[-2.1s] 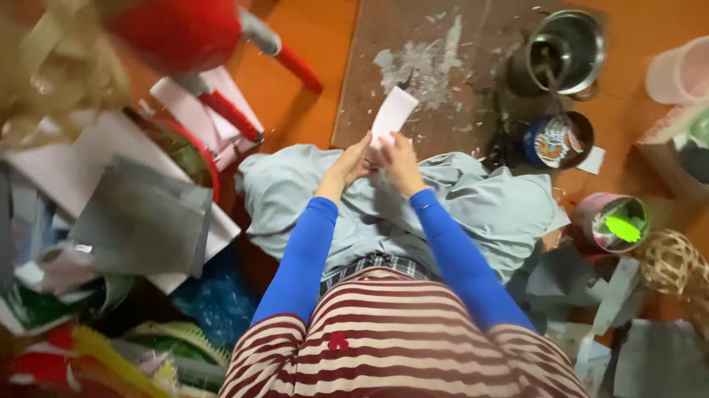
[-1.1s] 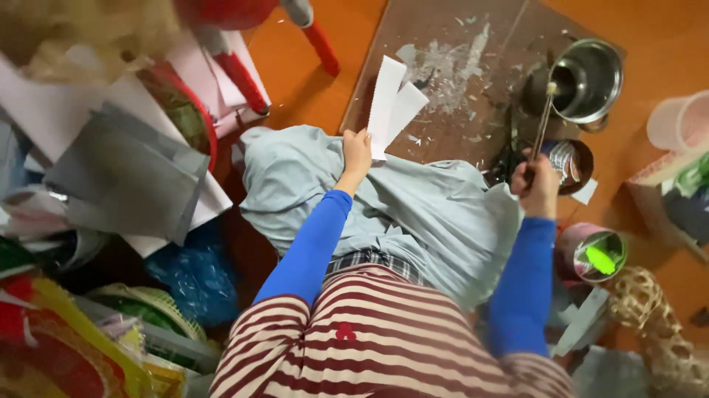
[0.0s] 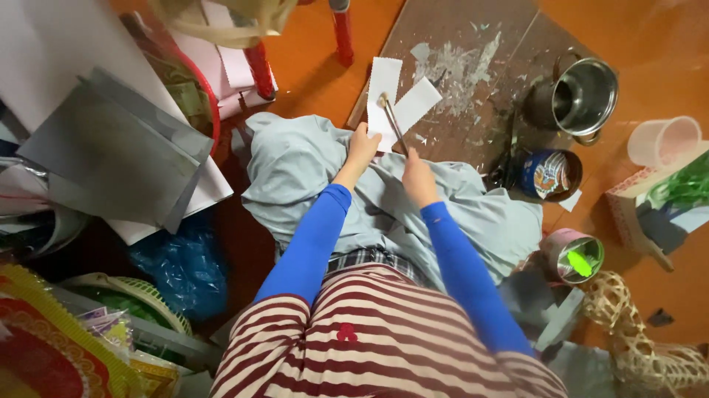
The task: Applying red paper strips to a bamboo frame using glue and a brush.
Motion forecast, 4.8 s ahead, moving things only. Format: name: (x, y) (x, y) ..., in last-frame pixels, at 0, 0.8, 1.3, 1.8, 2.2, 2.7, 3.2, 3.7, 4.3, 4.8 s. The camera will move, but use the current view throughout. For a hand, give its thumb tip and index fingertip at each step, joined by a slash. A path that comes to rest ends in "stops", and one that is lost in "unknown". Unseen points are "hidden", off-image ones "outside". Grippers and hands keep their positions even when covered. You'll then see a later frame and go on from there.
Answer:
red paper horse with woven bamboo frame: (260, 13) (260, 13) (260, 13) (260, 13) (260, 13) (260, 13) outside outside outside outside
red paper strip with white back: (382, 97) (390, 102) (400, 104) (405, 123) (358, 83) outside outside hidden hidden hidden
red paper strip with white back: (413, 107) (422, 111) (429, 106) (406, 112) (385, 118) stops
long glue brush: (394, 125) (415, 174) (570, 135) (565, 121) stops
left hand: (380, 134)/(373, 131) (380, 124)/(387, 125) (387, 117)/(401, 117) (384, 105)/(400, 116) (335, 63)/(328, 48) outside outside outside outside outside
right hand: (407, 158)/(410, 148) (434, 219)/(430, 192) (549, 181)/(555, 174) (417, 126)/(413, 116) (356, 80)/(354, 65) outside outside outside outside outside

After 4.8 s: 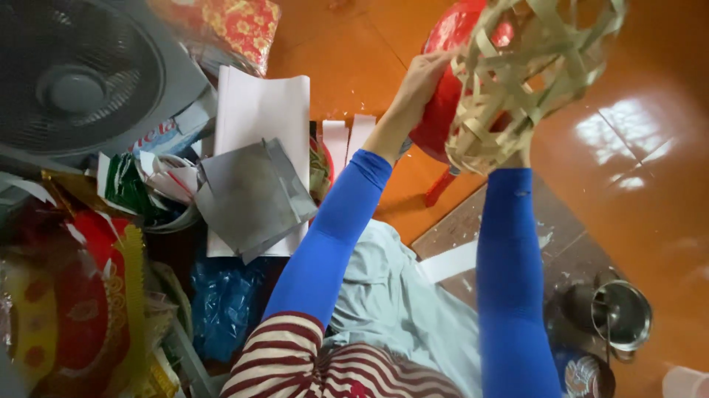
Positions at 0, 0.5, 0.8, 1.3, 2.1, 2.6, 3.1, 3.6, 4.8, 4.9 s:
red paper horse with woven bamboo frame: (465, 88) (433, 105) (437, 120) (436, 125) (436, 119) (434, 127) (442, 112) stops
red paper strip with white back: (450, 262) (450, 262) (450, 262) (450, 262) (450, 262) (450, 262) (450, 262) (464, 257) (459, 251) (458, 252)
long glue brush: (608, 332) (608, 332) (608, 332) (608, 332) (608, 332) (608, 332) (608, 332) (608, 332) (631, 312) (627, 315)
left hand: (451, 48)/(467, 51) (386, 110)/(393, 90) (400, 143)/(402, 114) (400, 128)/(407, 113) (397, 136)/(394, 112) (394, 133)/(398, 110) (390, 151)/(386, 113) (424, 252)/(421, 242) (417, 264)/(424, 254) (417, 265)/(423, 256)
right hand: (498, 70)/(497, 56) (478, 155)/(476, 147) (444, 157)/(452, 143) (457, 143)/(452, 134) (438, 147)/(443, 133) (445, 150)/(446, 142) (438, 191)/(471, 168) (435, 280)/(436, 287) (622, 328)/(626, 321) (608, 325)/(606, 320)

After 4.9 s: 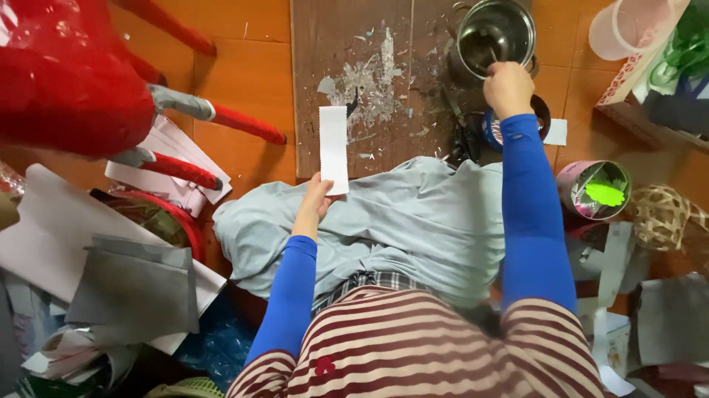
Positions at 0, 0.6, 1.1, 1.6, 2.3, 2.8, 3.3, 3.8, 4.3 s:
red paper strip with white back: (333, 149) (331, 153) (324, 155) (321, 153) (329, 148) (324, 164) (290, 186) (147, 138) (129, 148)
long glue brush: (494, 57) (454, 90) stops
left hand: (332, 182)/(333, 168) (337, 174)/(341, 168) (337, 179)/(343, 171) (336, 179)/(342, 170) (334, 167)/(346, 162) (331, 163)/(340, 156) (306, 173)/(320, 172) (160, 184)/(166, 155) (190, 129)/(154, 123)
right hand: (499, 73)/(496, 69) (402, 159)/(398, 150) (373, 171)/(365, 150) (372, 163)/(367, 146) (417, 207)/(414, 197) (432, 97)/(429, 83) (313, 155)/(294, 147) (223, 111)/(222, 105) (195, 105)/(183, 103)

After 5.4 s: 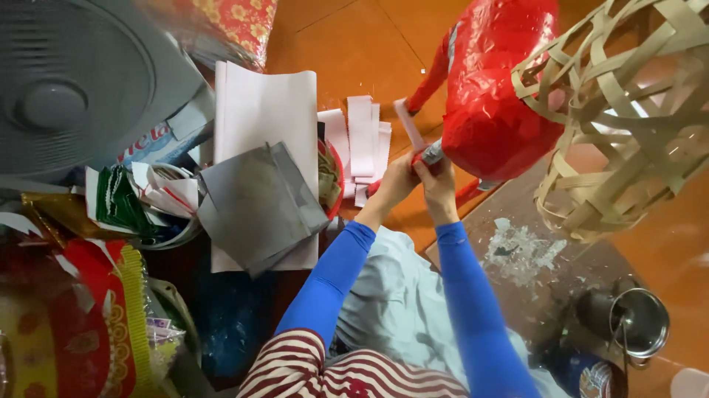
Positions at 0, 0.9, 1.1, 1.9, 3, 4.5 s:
red paper strip with white back: (417, 144) (429, 162) (445, 171) (430, 161) (426, 160) hidden
left hand: (427, 168)/(428, 149) (427, 188)/(427, 184) (440, 189)/(439, 174) (438, 160)/(431, 155) (427, 167)/(434, 139) (457, 134)/(452, 123)
right hand: (418, 162)/(429, 147) (414, 179)/(442, 164) (439, 181)/(446, 174) (443, 178)/(451, 165) (426, 155)/(424, 145) (418, 152)/(412, 143)

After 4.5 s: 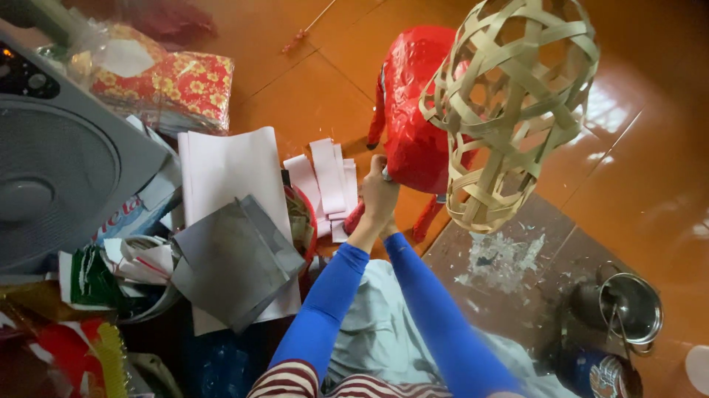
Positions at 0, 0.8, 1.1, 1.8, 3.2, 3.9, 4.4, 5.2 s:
red paper strip with white back: hidden hidden hidden (304, 201) (304, 201) (319, 185) (411, 320) (428, 342)
left hand: (396, 171)/(389, 162) (392, 211)/(361, 179) (402, 276)/(397, 265) (425, 300)/(427, 297) (351, 225)/(347, 223) (335, 204)/(335, 195) (428, 342)/(435, 329) (424, 323)/(448, 334)
right hand: (376, 190)/(368, 182) (448, 326)/(445, 322) (473, 350)/(473, 359) (457, 361)/(458, 356) (446, 352)/(447, 347) (439, 350)/(441, 351) (432, 330)/(444, 307) (454, 367)/(457, 358)

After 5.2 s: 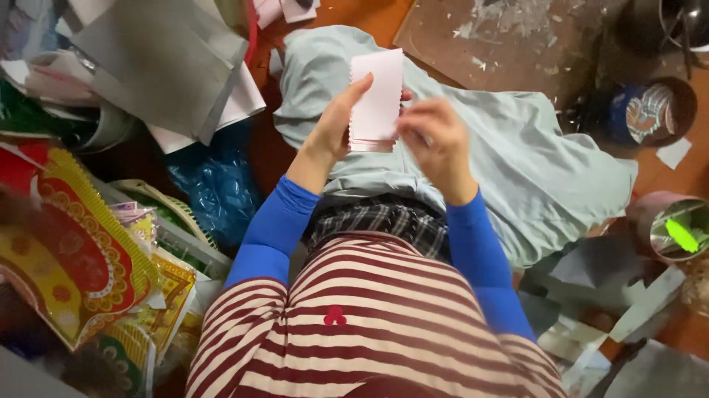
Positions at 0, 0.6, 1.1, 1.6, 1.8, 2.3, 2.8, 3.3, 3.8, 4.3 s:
red paper strip with white back: (376, 99) (364, 94) (360, 93) (359, 83) (364, 55) (329, 73) (349, 53) (362, 56) (368, 52) (361, 64)
black-handled scissors: (618, 214) (618, 214) (618, 214) (618, 214) (618, 214) (618, 214) (618, 214) (611, 37) (632, 39) outside
left hand: (369, 75)/(405, 87) (353, 66)/(390, 69) (353, 68)/(387, 75) (359, 74)/(386, 69) (363, 78)/(396, 74) outside outside outside outside outside
right hand: (406, 122)/(407, 109) (384, 145)/(371, 134) (369, 148)/(366, 134) (377, 143)/(374, 132) (396, 108)/(389, 122) (370, 141)/(385, 144) (520, 47)/(518, 29) (580, 65)/(605, 57) (609, 35)/(630, 19) (602, 69)/(612, 37)

